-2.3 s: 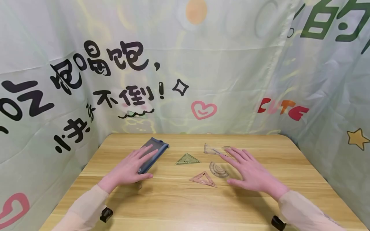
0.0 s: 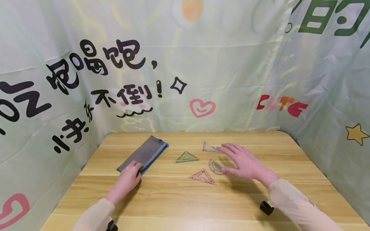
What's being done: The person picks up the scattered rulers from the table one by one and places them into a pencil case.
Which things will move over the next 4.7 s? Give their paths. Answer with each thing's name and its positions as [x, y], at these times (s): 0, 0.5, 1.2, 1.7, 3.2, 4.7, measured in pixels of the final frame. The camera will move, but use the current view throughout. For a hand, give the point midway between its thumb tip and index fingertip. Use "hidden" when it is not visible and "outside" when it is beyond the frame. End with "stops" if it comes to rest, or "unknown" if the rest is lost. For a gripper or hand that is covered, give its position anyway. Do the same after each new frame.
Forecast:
blue-grey mesh pencil case: [145, 155] [144, 159] [147, 163] [148, 166] [147, 171] [143, 173]
left hand: [143, 171] [140, 173] [141, 178] [142, 179] [145, 184] [139, 186]

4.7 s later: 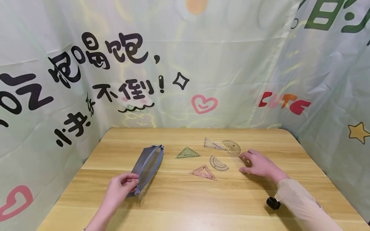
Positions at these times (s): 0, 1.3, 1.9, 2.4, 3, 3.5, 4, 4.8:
clear straight ruler: [238, 161] [239, 162] [240, 162] [240, 159] [236, 155] [233, 151] [227, 147] [209, 149]
right hand: [243, 165] [244, 164] [248, 161] [248, 157] [243, 153] [239, 151] [233, 147] [216, 148]

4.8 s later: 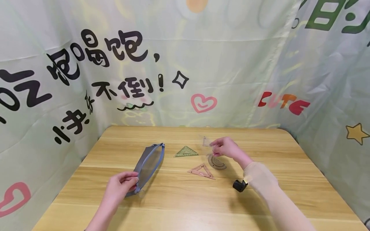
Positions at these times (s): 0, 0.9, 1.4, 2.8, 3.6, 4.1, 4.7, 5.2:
clear straight ruler: [208, 148] [194, 150] [185, 154] [166, 160] [160, 161] hidden hidden hidden
left hand: [140, 178] [143, 178] [143, 177] [148, 177] [151, 177] stops
right hand: [215, 148] [202, 150] [194, 152] [174, 157] [169, 160] [169, 160] [173, 158] [176, 157]

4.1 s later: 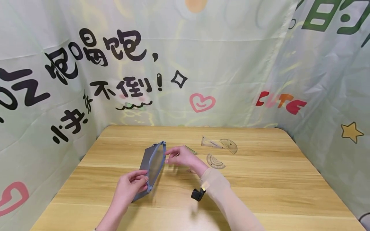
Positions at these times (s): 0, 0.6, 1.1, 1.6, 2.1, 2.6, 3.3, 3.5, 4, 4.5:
right hand: [167, 159] [172, 158] [175, 156] [180, 153] [188, 149] [199, 145] [208, 141] [211, 140] [219, 138] [226, 140]

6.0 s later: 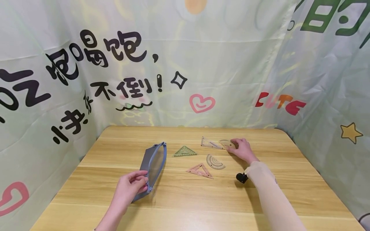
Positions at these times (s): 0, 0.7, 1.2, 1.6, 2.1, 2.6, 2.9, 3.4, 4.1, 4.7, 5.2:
yellowish translucent protractor: [228, 145] [228, 145] [229, 145] [229, 144] [229, 145] [228, 145] [228, 145] [228, 144] [228, 144] [225, 141] [220, 139]
left hand: [150, 177] [150, 177] [149, 177] [149, 177] [147, 179] [141, 177] stops

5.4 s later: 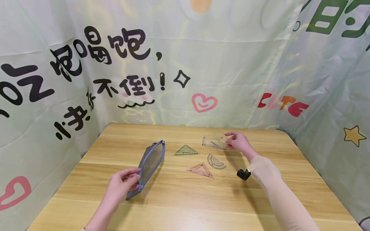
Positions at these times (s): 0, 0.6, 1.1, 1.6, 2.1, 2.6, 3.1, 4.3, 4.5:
yellowish translucent protractor: [220, 139] [211, 138] [204, 138] [195, 137] [188, 140] [181, 143] [173, 146] [160, 151] [159, 152]
right hand: [229, 139] [220, 137] [212, 137] [203, 138] [196, 140] [190, 143] [182, 146] [171, 149] [169, 149]

